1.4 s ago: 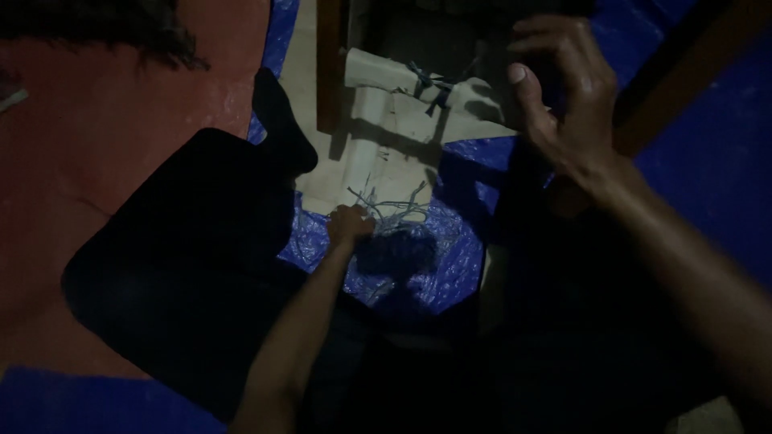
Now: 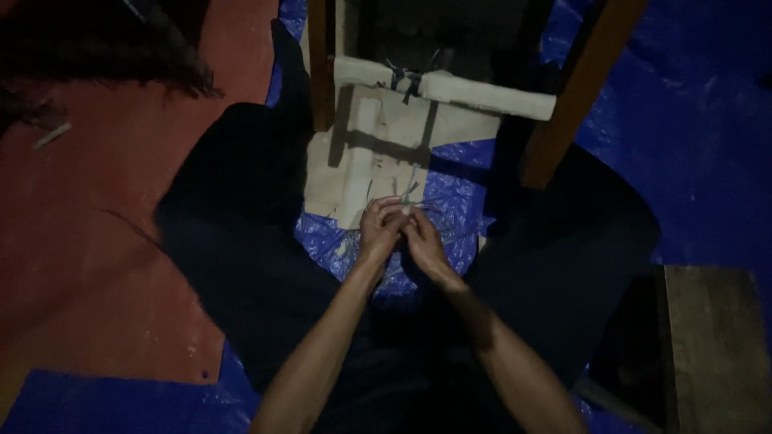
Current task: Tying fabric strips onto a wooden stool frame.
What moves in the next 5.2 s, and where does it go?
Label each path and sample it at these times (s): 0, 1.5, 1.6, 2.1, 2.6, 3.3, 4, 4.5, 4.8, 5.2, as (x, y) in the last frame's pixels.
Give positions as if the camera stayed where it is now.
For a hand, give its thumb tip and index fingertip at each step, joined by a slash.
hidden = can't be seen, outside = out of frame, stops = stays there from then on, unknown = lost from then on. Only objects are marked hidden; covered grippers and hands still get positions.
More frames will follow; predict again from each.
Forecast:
grey fabric strip: (407, 206) (378, 57) (368, 68) (343, 86) (350, 61) (349, 49) (337, 51) (340, 49) (339, 59) (347, 63)
left hand: (408, 212)/(402, 198) (376, 45)/(373, 46) (366, 45)/(364, 44) (347, 69)/(346, 63) (343, 78)/(346, 65) (349, 50)/(345, 50) (328, 52)/(326, 41) (338, 32)/(335, 27) (324, 52)/(331, 51) (343, 69)/(345, 64)
right hand: (409, 214)/(401, 213) (370, 104)/(368, 120) (369, 101)/(363, 108) (338, 112)/(333, 120) (364, 51)/(366, 58) (357, 15)/(361, 24) (348, 48)/(349, 49) (344, 55)/(343, 55) (347, 49)/(361, 66) (349, 57)/(356, 62)

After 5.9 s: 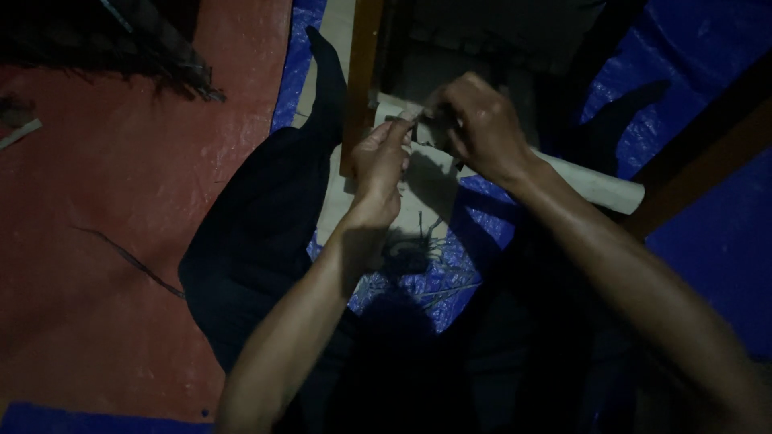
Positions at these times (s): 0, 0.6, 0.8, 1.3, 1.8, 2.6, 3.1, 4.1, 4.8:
left hand: (409, 121)/(415, 129) (405, 137)/(408, 145) (401, 131)/(404, 132) (399, 138)/(399, 140) (419, 102)/(419, 101) (400, 116)/(400, 119) (419, 126)/(417, 97) (423, 121)/(419, 99) (419, 116)/(406, 96)
right hand: (452, 123)/(438, 105) (432, 108)/(438, 108) (432, 99)/(440, 109) (435, 98)/(440, 104) (426, 116)/(423, 110) (427, 111)/(427, 119) (432, 121)/(435, 119) (433, 120)/(437, 107) (429, 118)/(431, 101)

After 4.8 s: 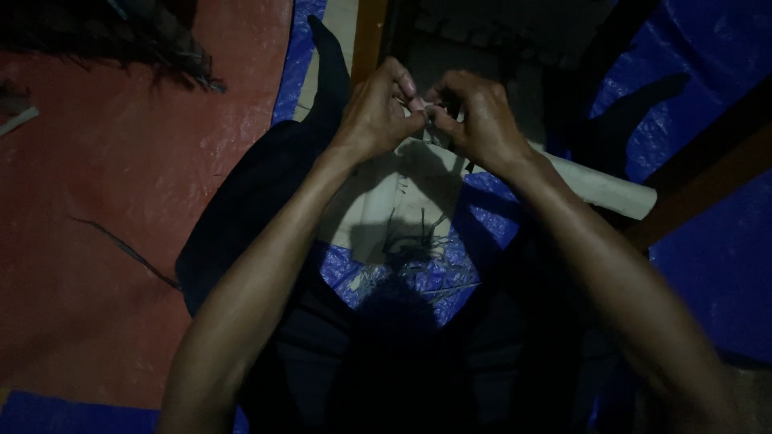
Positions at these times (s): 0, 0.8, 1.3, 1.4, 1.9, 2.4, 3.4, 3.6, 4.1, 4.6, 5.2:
grey fabric strip: hidden hidden hidden hidden hidden hidden hidden hidden hidden (406, 250) (389, 230)
left hand: (421, 111)/(409, 90) (421, 110)/(421, 101) (415, 111)/(409, 106) (413, 111)/(407, 105) (396, 135)/(393, 116) (176, 228)/(164, 224) (185, 243)/(163, 227) (199, 230)/(187, 212) (381, 246)/(385, 239) (382, 260)/(386, 254) (392, 219)/(405, 225)
right hand: (432, 114)/(434, 96) (437, 115)/(439, 106) (439, 127)/(447, 120) (438, 129)/(445, 123) (444, 134)/(453, 113) (404, 287)/(403, 281) (406, 281)/(404, 276) (432, 277)/(431, 268) (450, 260)/(452, 248) (448, 285)/(459, 267) (451, 300)/(451, 288)

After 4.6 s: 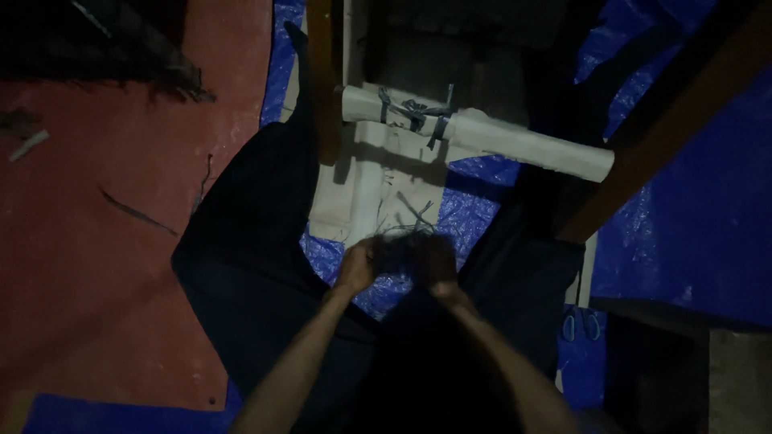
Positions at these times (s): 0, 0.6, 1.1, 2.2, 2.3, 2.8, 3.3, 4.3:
grey fabric strip: (392, 245) (371, 226) (366, 140) (356, 121) (352, 128) (343, 117) (356, 90) (368, 119)
left hand: (367, 257)/(371, 250) (367, 216)/(382, 221) (330, 128)/(332, 109) (349, 94)/(351, 83) (339, 101)/(347, 87) (341, 122)/(340, 107) (332, 126)/(341, 114) (359, 106)/(352, 102)
right hand: (438, 275)/(448, 257) (442, 291)/(441, 278) (404, 170)/(394, 167) (359, 137)/(343, 146) (354, 147)/(342, 158) (347, 118)/(345, 128) (363, 27)/(373, 41) (369, 146)/(379, 124)

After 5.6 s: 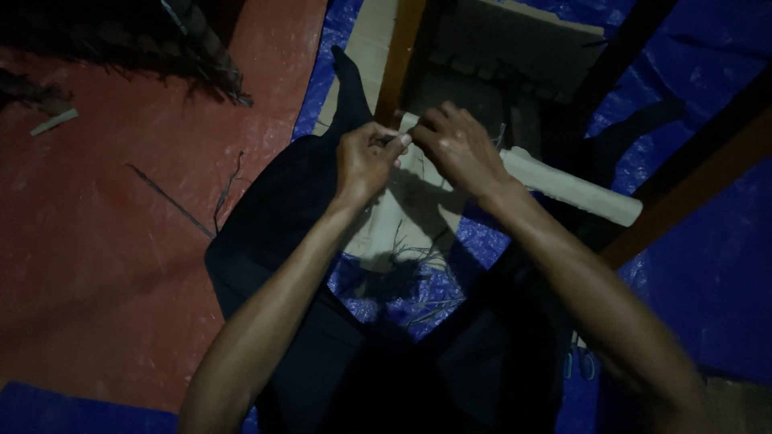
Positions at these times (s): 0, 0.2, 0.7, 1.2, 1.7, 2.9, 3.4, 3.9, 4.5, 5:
grey fabric strip: (405, 133) (405, 130) (406, 123) (405, 117) (413, 124) (419, 134) (413, 125) (418, 135) stops
left hand: (406, 138)/(401, 139) (401, 141)/(397, 139) (401, 136)/(397, 146) (398, 95)/(399, 92) (423, 131)/(414, 115) (415, 132)/(415, 129) (409, 118)/(414, 129) (397, 143)/(400, 145) (385, 137)/(390, 133) (395, 142)/(395, 145)
right hand: (437, 147)/(418, 133) (448, 136)/(428, 115) (426, 121)/(419, 112) (417, 114)/(428, 130) (419, 110)/(425, 128) (437, 128)/(429, 120) (429, 130)/(422, 113) (436, 113)/(435, 114) (423, 113)/(427, 115) (423, 108)/(423, 113)

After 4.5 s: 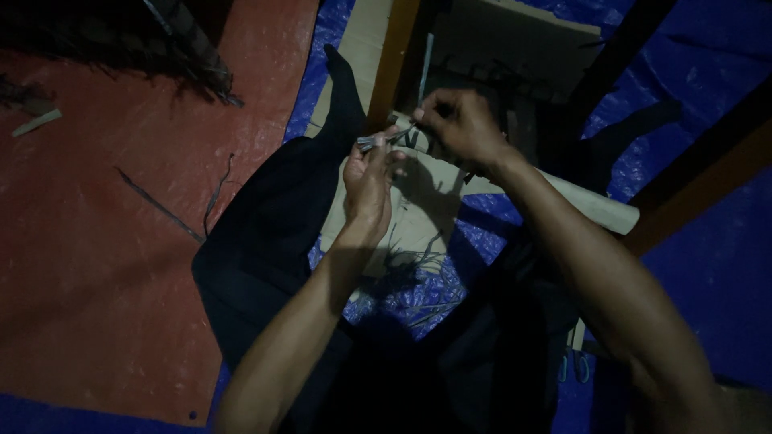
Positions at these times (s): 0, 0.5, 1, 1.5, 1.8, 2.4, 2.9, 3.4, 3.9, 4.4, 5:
grey fabric strip: (409, 129) (412, 130) (412, 121) (416, 134) (419, 130) (418, 134) (419, 130) (420, 135) (428, 144) stops
long grey fabric strip: (158, 205) (158, 205) (158, 205) (158, 205) (158, 205) (158, 205) (158, 205) (158, 205) (158, 205) (158, 205) (174, 210)
left hand: (379, 138)/(384, 134) (389, 143)/(389, 146) (416, 107)/(404, 92) (405, 116)/(407, 112) (415, 135)/(414, 100) (409, 116)/(414, 99) (409, 122)/(413, 113) (400, 122)/(401, 109) (368, 246)/(374, 237) (297, 202)/(289, 182) (215, 231)/(214, 234)
right hand: (418, 113)/(422, 115) (418, 108)/(418, 113) (420, 120)/(417, 119) (419, 124)/(428, 129) (425, 127)/(430, 128) (440, 124)/(430, 112) (436, 127)/(430, 117) (453, 160)/(444, 137) (447, 293)/(456, 267) (438, 287)/(437, 284) (432, 292)/(430, 284)

